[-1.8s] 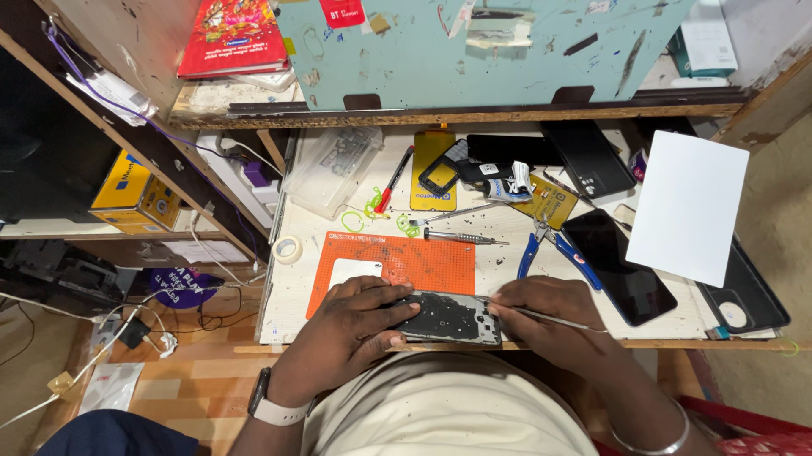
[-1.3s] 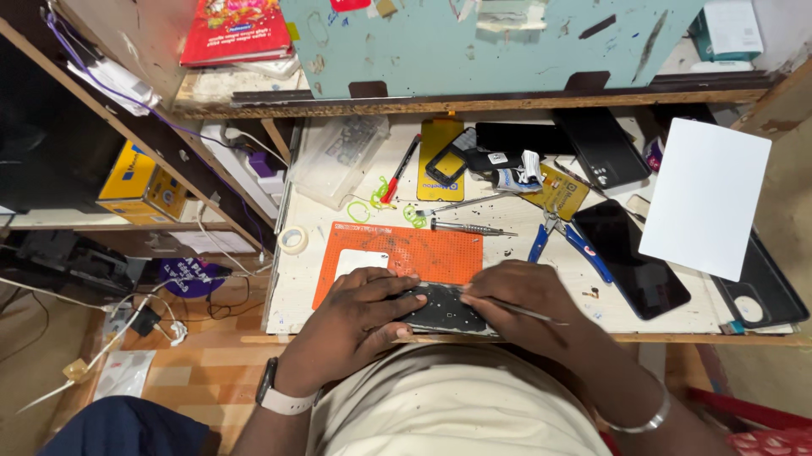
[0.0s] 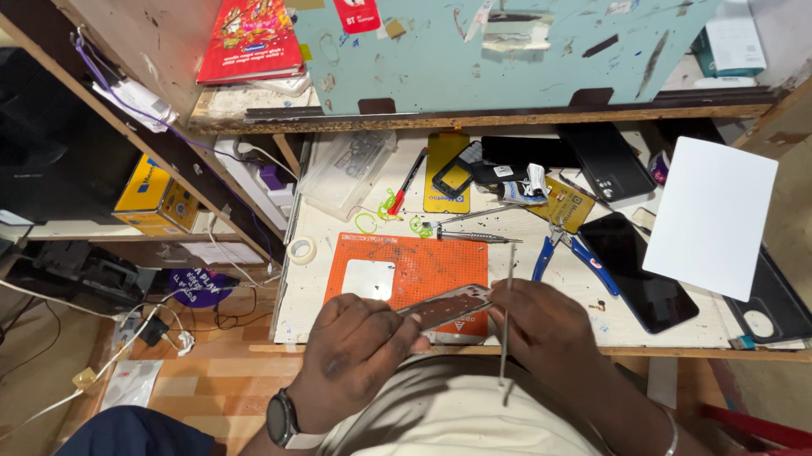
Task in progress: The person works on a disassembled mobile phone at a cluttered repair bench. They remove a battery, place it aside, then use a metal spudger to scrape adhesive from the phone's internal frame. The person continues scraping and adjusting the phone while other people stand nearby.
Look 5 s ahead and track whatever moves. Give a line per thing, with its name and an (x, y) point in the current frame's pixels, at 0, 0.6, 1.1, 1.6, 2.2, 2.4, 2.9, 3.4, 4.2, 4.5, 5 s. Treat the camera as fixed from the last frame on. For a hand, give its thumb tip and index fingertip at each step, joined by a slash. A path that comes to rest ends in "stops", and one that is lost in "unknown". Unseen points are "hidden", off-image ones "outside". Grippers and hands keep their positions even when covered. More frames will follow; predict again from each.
disassembled phone frame: (440, 310) (433, 338) (434, 341) (435, 340) (435, 340) (434, 340) (431, 338) (427, 339) stops
metal spudger: (507, 317) (575, 317) (545, 321) (540, 326) (535, 324) (516, 322) (502, 319) (484, 315) (488, 315) (489, 316) (484, 311)
left hand: (423, 349)/(415, 318) (423, 359)/(442, 324) (420, 353)/(447, 322) (426, 354)/(448, 323) (420, 350)/(449, 323) (419, 351)/(448, 323) (420, 348)/(447, 320) (414, 355)/(449, 323) (418, 362)/(446, 324) stops
right hand: (489, 314)/(498, 290) (532, 297)/(524, 276) (511, 313)/(510, 306) (509, 316)/(507, 308) (500, 315)/(501, 308) (487, 316)/(487, 304) (470, 310)/(469, 296) (459, 306)/(458, 296) stops

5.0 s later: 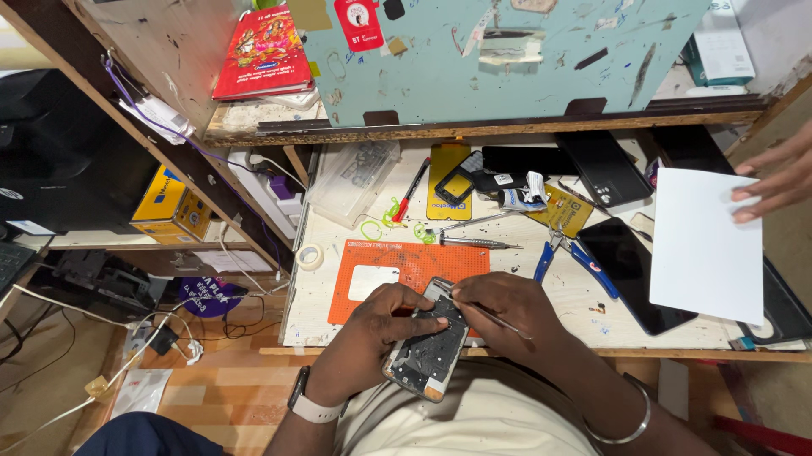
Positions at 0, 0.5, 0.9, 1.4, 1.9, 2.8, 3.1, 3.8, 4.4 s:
disassembled phone frame: (428, 339) (431, 340) (428, 340) (425, 322) (435, 315) stops
metal spudger: (486, 313) (525, 317) (492, 312) (569, 317) (540, 332) (531, 353) (533, 354) (534, 357) (529, 362)
left hand: (425, 366)/(450, 325) (423, 365)/(447, 323) (422, 363)/(447, 323) (414, 345)/(424, 305) (416, 332)/(429, 306) (417, 336)/(434, 302) stops
right hand: (460, 310)/(460, 299) (501, 316)/(496, 305) (463, 305)/(462, 294) (530, 309)/(527, 299) (504, 321)/(502, 311) (496, 342)/(495, 326) (498, 340)/(497, 325) (496, 339)/(499, 324) (493, 344)/(494, 330)

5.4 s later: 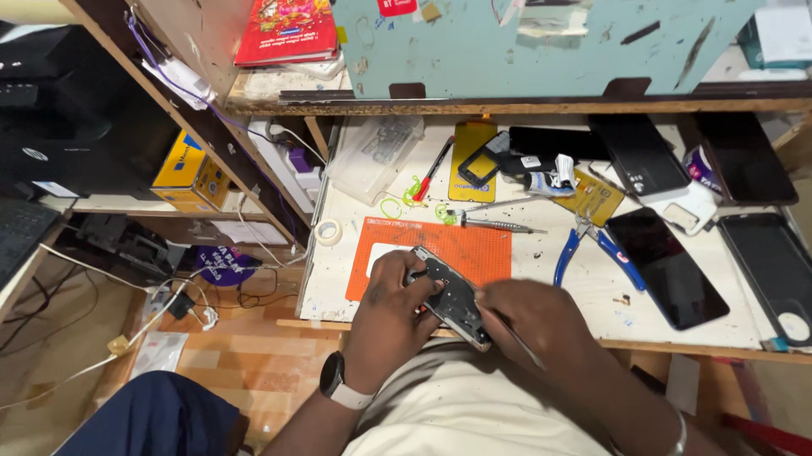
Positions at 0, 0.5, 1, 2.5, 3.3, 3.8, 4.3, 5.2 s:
disassembled phone frame: (449, 299) (442, 298) (446, 297) (456, 300) (447, 300) (456, 300) (454, 301) (460, 319)
metal spudger: (513, 333) (481, 306) (493, 304) (552, 345) (475, 292) (564, 349) (562, 350) (544, 346)
left hand: (438, 313)/(436, 286) (437, 315)/(434, 286) (438, 314)/(436, 286) (441, 319)/(436, 289) (440, 315)/(434, 288) (441, 317)/(436, 289) (434, 319)/(434, 289) (443, 343)/(467, 318)
right hand: (479, 312)/(479, 297) (455, 293)/(458, 288) (464, 297)/(466, 290) (513, 324)/(512, 315) (450, 285)/(454, 280) (524, 334)/(522, 323) (527, 335)/(524, 321) (510, 338)/(510, 315)

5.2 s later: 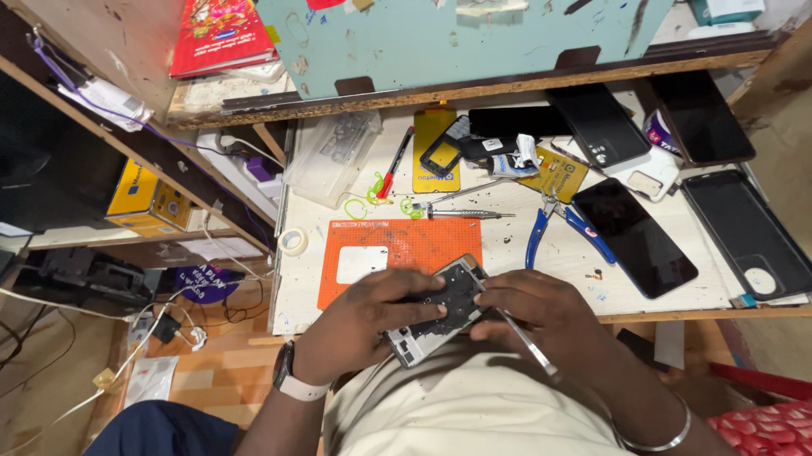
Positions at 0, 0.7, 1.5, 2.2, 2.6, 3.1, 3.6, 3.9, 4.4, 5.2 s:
metal spudger: (518, 327) (545, 300) (538, 301) (537, 300) (535, 302) (536, 305) (536, 306) (536, 307) (517, 302) (528, 288)
right hand: (485, 323)/(483, 301) (512, 288)/(511, 277) (501, 288)/(501, 278) (501, 287)/(503, 276) (500, 289)/(500, 277) (501, 290)/(501, 277) (501, 290)/(501, 279) (499, 291)/(500, 280) (490, 294)/(486, 276) (494, 277)/(490, 267)

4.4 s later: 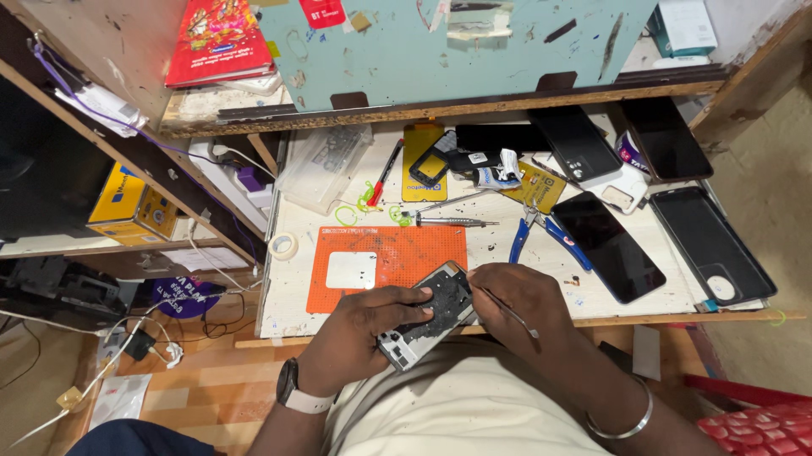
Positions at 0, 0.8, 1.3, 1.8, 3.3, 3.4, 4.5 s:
right hand: (476, 297)/(473, 280) (479, 284)/(476, 275) (474, 290)/(473, 277) (473, 286)/(472, 277) stops

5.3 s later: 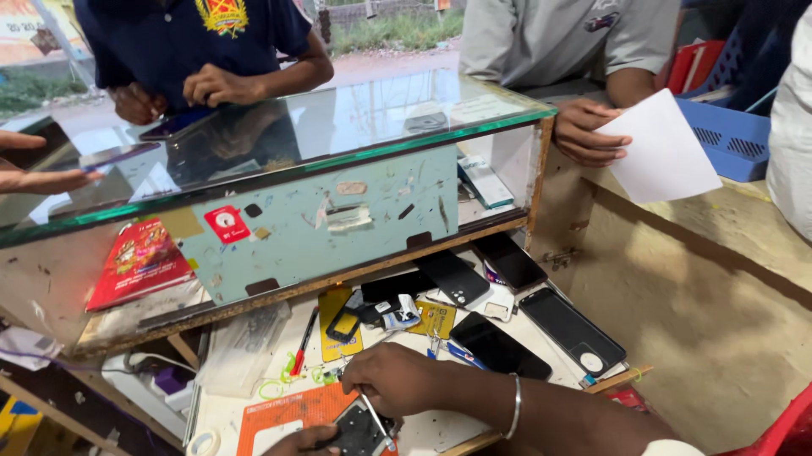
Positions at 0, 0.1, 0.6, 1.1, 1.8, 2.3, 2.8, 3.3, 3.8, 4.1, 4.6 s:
disassembled phone frame: (351, 438) (338, 428) (324, 371) (321, 353) (311, 359) (312, 360) (311, 363) (312, 370) (316, 368) (340, 375) (352, 398)
metal spudger: (376, 419) (366, 407) (373, 377) (379, 369) (378, 375) (376, 384) (384, 384) (383, 388) (396, 345) (404, 320) (401, 346)
left hand: (346, 442)/(344, 419) (318, 428)/(320, 412) (304, 376)/(311, 337) (348, 363)/(326, 324) (335, 370)/(318, 323) (335, 373)/(321, 327) (333, 377)/(322, 329) (329, 365)/(325, 345) (323, 361)/(326, 338) (343, 369)/(356, 341) (344, 354)/(359, 344)
right hand: (371, 393)/(354, 392) (360, 391)/(346, 385) (359, 367)/(353, 366) (366, 363)/(359, 357) (362, 367)/(354, 362) (362, 371)/(353, 362) (367, 377)/(358, 368) (363, 379)/(352, 372) (372, 358)/(362, 352) (371, 325)/(363, 315) (372, 344)/(373, 334)

